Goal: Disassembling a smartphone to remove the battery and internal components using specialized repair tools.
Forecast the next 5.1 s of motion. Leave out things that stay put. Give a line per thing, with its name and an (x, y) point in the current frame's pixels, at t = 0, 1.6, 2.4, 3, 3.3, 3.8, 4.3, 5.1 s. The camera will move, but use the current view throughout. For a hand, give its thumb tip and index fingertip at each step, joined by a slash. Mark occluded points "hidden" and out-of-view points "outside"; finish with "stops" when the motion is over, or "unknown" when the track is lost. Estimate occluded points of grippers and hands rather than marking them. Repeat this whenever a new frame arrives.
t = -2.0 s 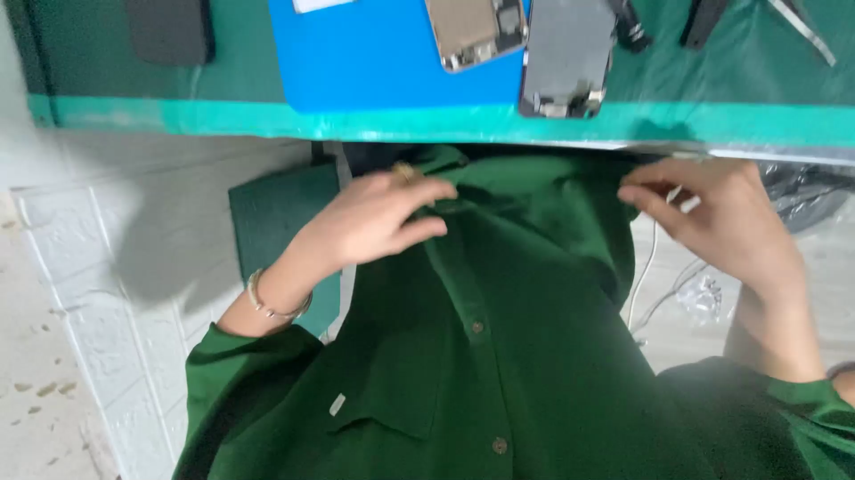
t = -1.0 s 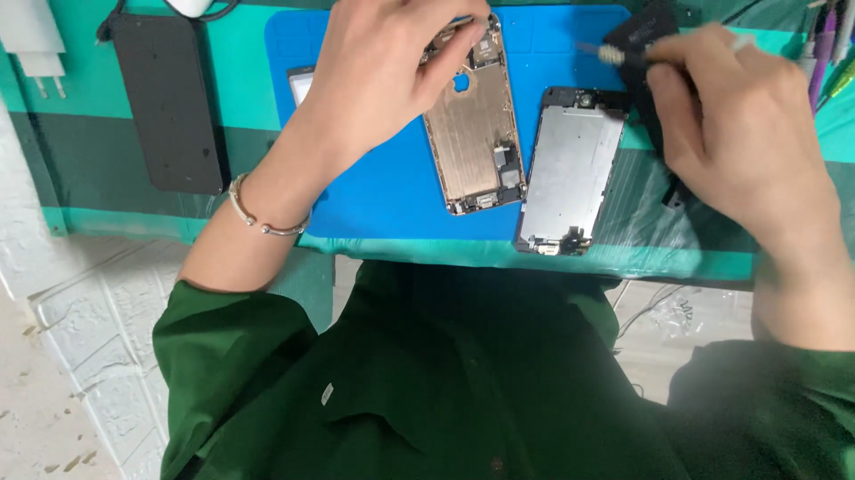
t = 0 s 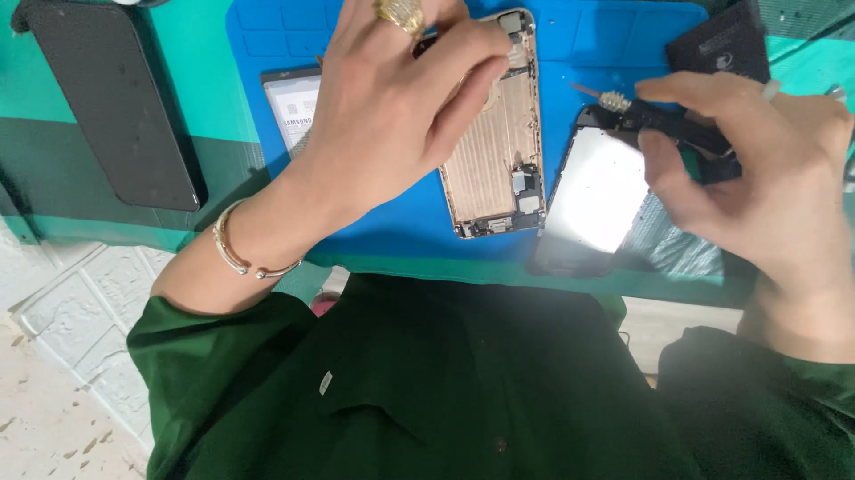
black precision screwdriver: (657, 120) (725, 152) (725, 210) (710, 226) (712, 227) (705, 222) (705, 224) (719, 218)
gold phone rear housing: (489, 131) (498, 182) stops
left hand: (502, 54)/(494, 48) (545, 149)/(524, 149) (592, 199)/(616, 181) (601, 203)/(622, 190) (608, 209)/(624, 203) (606, 215)/(623, 176) (606, 215)/(627, 183) (618, 211)/(635, 204)
right hand: (645, 142)/(649, 88) (713, 161)/(718, 117) (707, 216)/(709, 178) (694, 237)/(691, 199) (698, 236)/(698, 201) (681, 237)/(689, 198) (684, 237)/(691, 198) (691, 228)/(716, 193)

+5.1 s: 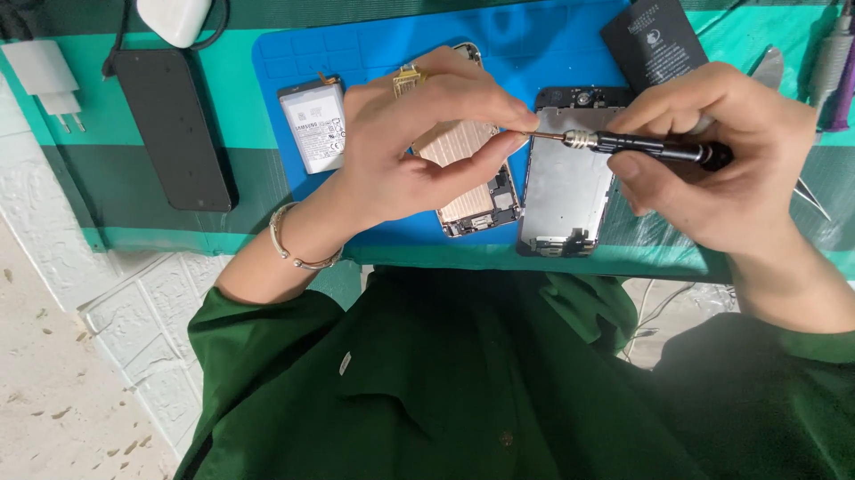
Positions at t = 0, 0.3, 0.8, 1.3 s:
black precision screwdriver: (632, 144) (632, 144) (622, 154) (588, 201)
gold phone rear housing: (464, 144) (464, 144) (464, 144) (456, 189)
left hand: (528, 135)/(520, 111) (528, 144)/(524, 118) (485, 116)/(490, 103) (484, 175)/(473, 155)
right hand: (610, 156)/(623, 122) (611, 150)/(625, 122) (602, 176)/(604, 128) (573, 235)/(557, 185)

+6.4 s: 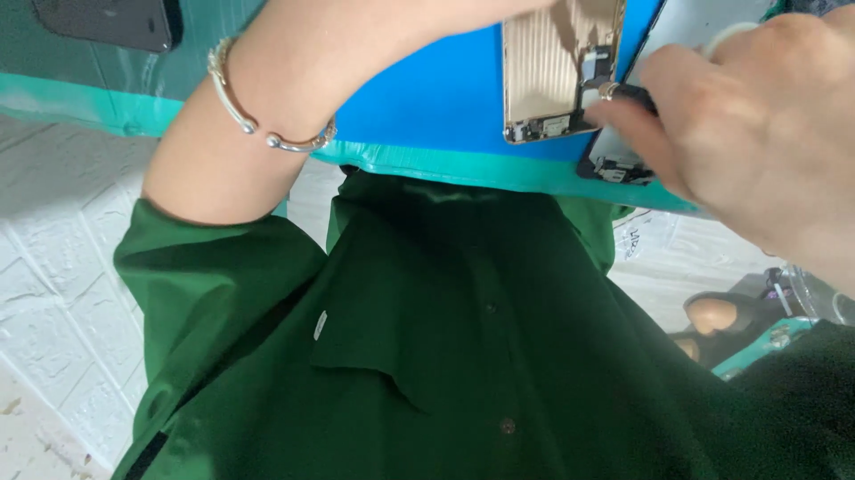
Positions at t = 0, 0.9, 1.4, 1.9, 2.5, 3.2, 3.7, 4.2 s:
black precision screwdriver: (639, 97) hidden hidden outside outside (725, 3) outside (756, 15)
gold phone rear housing: hidden hidden hidden (577, 6) (570, 20) (572, 25) (582, 30) (589, 38)
right hand: (603, 132)/(661, 84) (697, 85)/(678, 92) (648, 83)/(689, 134) outside outside (735, 21)/outside outside (706, 4)/(712, 74)

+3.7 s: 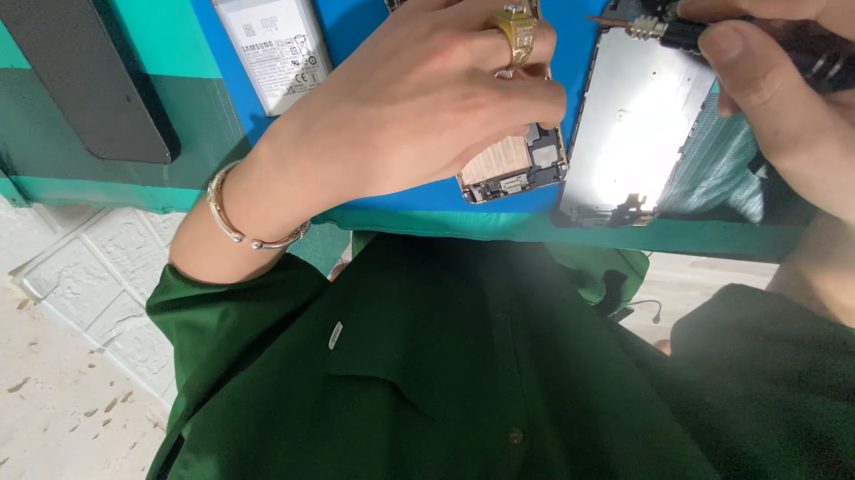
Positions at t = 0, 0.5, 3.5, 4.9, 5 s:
black precision screwdriver: (701, 39) (773, 39) outside outside outside
black phone battery: outside outside outside (793, 64) (785, 60)
left hand: (522, 89)/(523, 106) (518, 82)/(513, 106) outside (615, 172)/(636, 154) (614, 169)/(635, 152)
right hand: (710, 39)/(693, 11) (703, 36)/(729, 103) outside (763, 157)/(725, 112) (747, 125)/(733, 119)

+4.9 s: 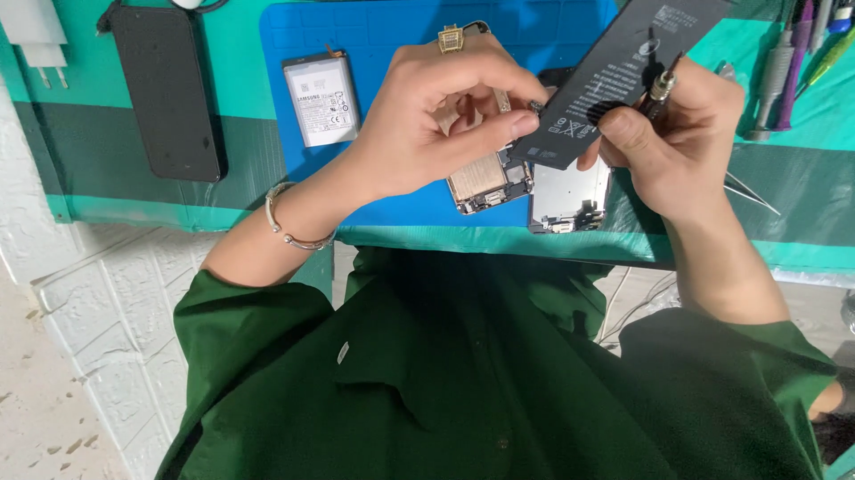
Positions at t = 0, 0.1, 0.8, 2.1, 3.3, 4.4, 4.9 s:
black precision screwdriver: (659, 93) (655, 95) hidden (636, 125) (684, 92) (779, 79) (741, 97)
black phone battery: (617, 73) (616, 74) (634, 144) (558, 112) (582, 80) (584, 29) (582, 44)
left hand: (531, 119)/(538, 101) (532, 121)/(538, 103) (525, 119)/(536, 99) (500, 117)/(487, 108) (469, 68)/(497, 22) (477, 34)/(490, 3) (471, 44)/(479, 5)
right hand: (609, 114)/(595, 105) (603, 105)/(601, 112) (611, 144)/(608, 120) (575, 135)/(584, 132) (705, 100)/(576, 161) (692, 80)/(664, 49) (664, 99)/(659, 98)

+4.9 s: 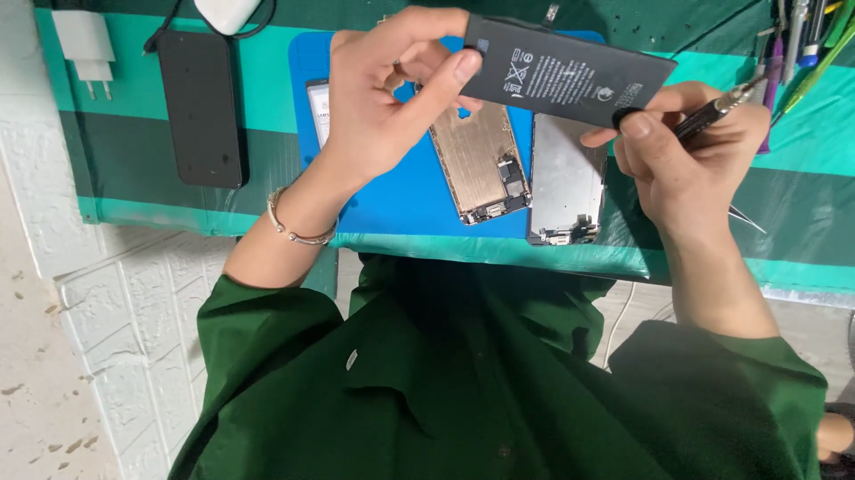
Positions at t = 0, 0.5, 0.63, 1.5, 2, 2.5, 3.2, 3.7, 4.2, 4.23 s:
black precision screwdriver: (703, 117) (606, 200) (553, 210) (528, 199) (495, 239) (575, 202) (569, 110) (511, 122) (510, 125) (515, 120)
black phone battery: (566, 72) (517, 116) (472, 128) (459, 143) (464, 152) (466, 134) (501, 120) (475, 142) (467, 143) (466, 144)
left hand: (467, 66)/(474, 35) (428, 67)/(448, 50) (416, 78)/(445, 63) (422, 106)/(428, 89) (438, 112)/(449, 89) (406, 132)/(409, 105) (442, 105)/(447, 109) unknown
right hand: (637, 118)/(634, 118) (569, 175)/(568, 148) (550, 215)/(527, 176) (496, 215)/(519, 198) (485, 213)/(488, 211) (565, 186)/(532, 170) (522, 125)/(547, 124) (493, 141)/(517, 140) (485, 147)/(503, 119) (492, 142)/(511, 122)

